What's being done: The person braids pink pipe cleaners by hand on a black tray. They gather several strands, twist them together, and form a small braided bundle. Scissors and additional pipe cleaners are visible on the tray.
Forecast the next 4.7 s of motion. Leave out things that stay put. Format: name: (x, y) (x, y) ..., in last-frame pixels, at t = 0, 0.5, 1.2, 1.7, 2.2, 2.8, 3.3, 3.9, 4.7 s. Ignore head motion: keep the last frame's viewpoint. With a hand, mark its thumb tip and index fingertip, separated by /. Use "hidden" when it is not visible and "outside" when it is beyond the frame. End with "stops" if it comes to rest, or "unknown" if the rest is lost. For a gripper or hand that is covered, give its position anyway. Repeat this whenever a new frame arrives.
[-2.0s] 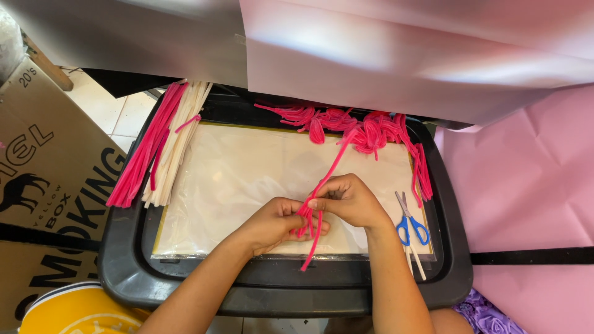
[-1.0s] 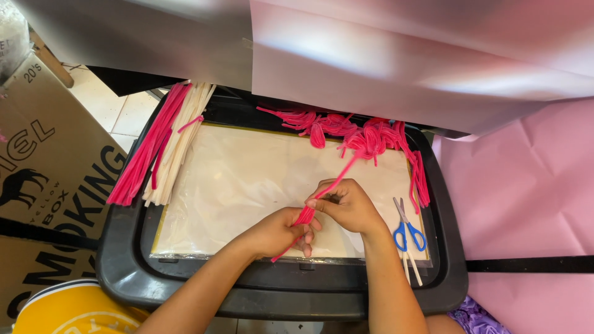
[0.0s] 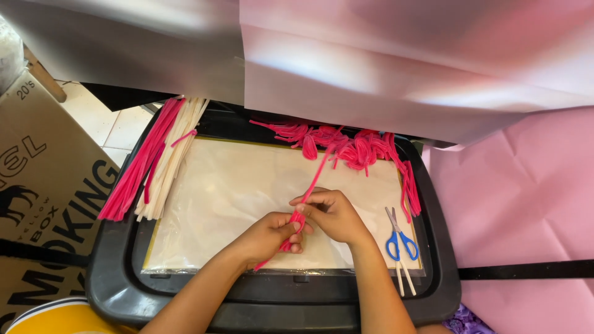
pink pipe cleaner bundle: (296, 224) (291, 224) (289, 213) (323, 171) (339, 164) (287, 184) (292, 191) (301, 196) (302, 208)
left hand: (301, 222)/(305, 233) (307, 229)/(306, 236) (299, 223)/(298, 209) (279, 199)/(292, 195) (305, 226)/(310, 206) (288, 195)/(293, 185) (288, 198)/(295, 194) (299, 208)/(305, 210) (302, 211)/(308, 223)
right hand: (297, 207)/(291, 207) (293, 205)/(289, 196) (300, 212)/(297, 203) (331, 176)/(333, 172) (343, 174)/(344, 172) (292, 195)/(294, 196) (289, 199)/(289, 200) (295, 197)/(295, 202) (289, 198)/(291, 207)

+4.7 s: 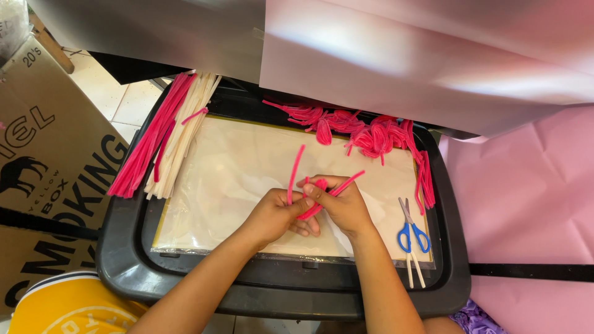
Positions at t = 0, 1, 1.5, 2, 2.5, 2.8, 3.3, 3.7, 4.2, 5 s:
pink pipe cleaner bundle: (314, 197) (319, 200) (317, 195) (303, 183) (312, 189) (309, 189) (306, 190) stops
left hand: (313, 200)/(319, 212) (310, 204)/(312, 212) (310, 199)/(308, 214) (298, 184)/(307, 202) (304, 187)/(318, 212) (305, 189)/(311, 213) (300, 185)/(312, 200) (301, 185)/(314, 201) (301, 183)/(304, 205) (304, 181)/(298, 205)
right hand: (301, 185)/(303, 195) (304, 194)/(302, 197) (307, 193)/(305, 193) (298, 183)/(294, 191) (296, 184)/(298, 197) (298, 184)/(299, 196) (301, 184)/(300, 193) (298, 182)/(299, 203) (303, 183)/(299, 192) (302, 188)/(295, 184)

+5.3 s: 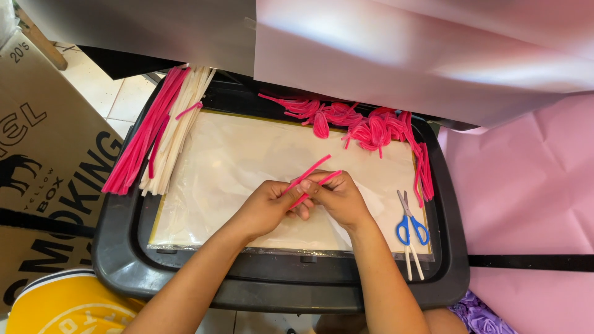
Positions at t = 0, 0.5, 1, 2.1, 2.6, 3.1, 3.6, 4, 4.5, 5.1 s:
pink pipe cleaner bundle: (302, 190) (297, 209) (297, 193) (301, 198) (297, 191) (307, 200) (302, 193) (307, 198) (299, 188) (298, 188)
left hand: (306, 184)/(309, 207) (309, 200)/(315, 219) (301, 194)/(301, 209) (303, 193)/(302, 211) (299, 191)/(301, 204) (302, 200)/(299, 213) (305, 195)/(301, 212) (310, 199)/(309, 214) (302, 191)/(302, 208) (298, 191)/(298, 208)
right hand: (294, 184)/(291, 194) (298, 193)/(299, 198) (307, 193)/(305, 185) (304, 191)/(309, 174) (308, 188)/(300, 189) (315, 199)/(316, 204) (305, 205)/(309, 200) (308, 198)/(318, 194) (307, 186)/(302, 182) (314, 196)/(304, 184)

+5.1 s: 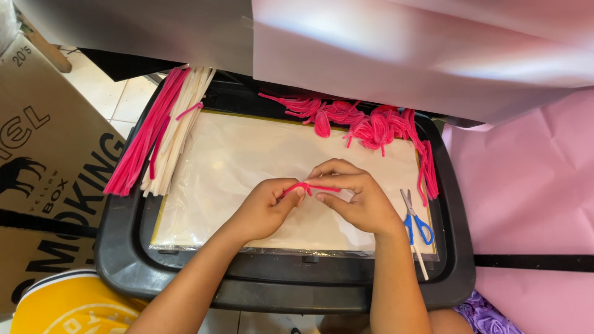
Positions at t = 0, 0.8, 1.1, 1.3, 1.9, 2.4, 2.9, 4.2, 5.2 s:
pink pipe cleaner bundle: (299, 187) (300, 189) (308, 193) (306, 195) (306, 199) (304, 198) (298, 206) (305, 192) (309, 181)
left hand: (300, 190)/(299, 207) (302, 191)/(298, 210) (303, 199)/(295, 208) (304, 198)/(296, 211) (302, 200)/(294, 215) (303, 200)/(295, 218) (299, 209)/(303, 208) (304, 189)/(308, 189) (305, 194)/(309, 194)
right hand: (316, 195)/(304, 184) (305, 188)/(308, 188) (310, 188)/(313, 191) (311, 189)/(309, 181) (318, 201)/(314, 208) (311, 194)/(312, 208) (313, 208)/(314, 214) (302, 180)/(304, 186) (303, 175)/(303, 187)

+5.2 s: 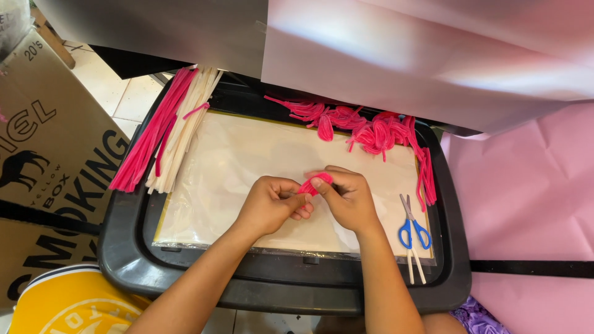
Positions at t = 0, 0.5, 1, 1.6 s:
pink pipe cleaner bundle: (314, 184) (305, 185) (306, 180) (405, 138)
left hand: (310, 196)/(314, 196) (308, 195)/(311, 196) (308, 192)/(310, 193) (300, 190)/(303, 182)
right hand: (310, 177)/(309, 189) (312, 177)/(307, 166) (310, 177)/(306, 170) (403, 156)/(433, 146)

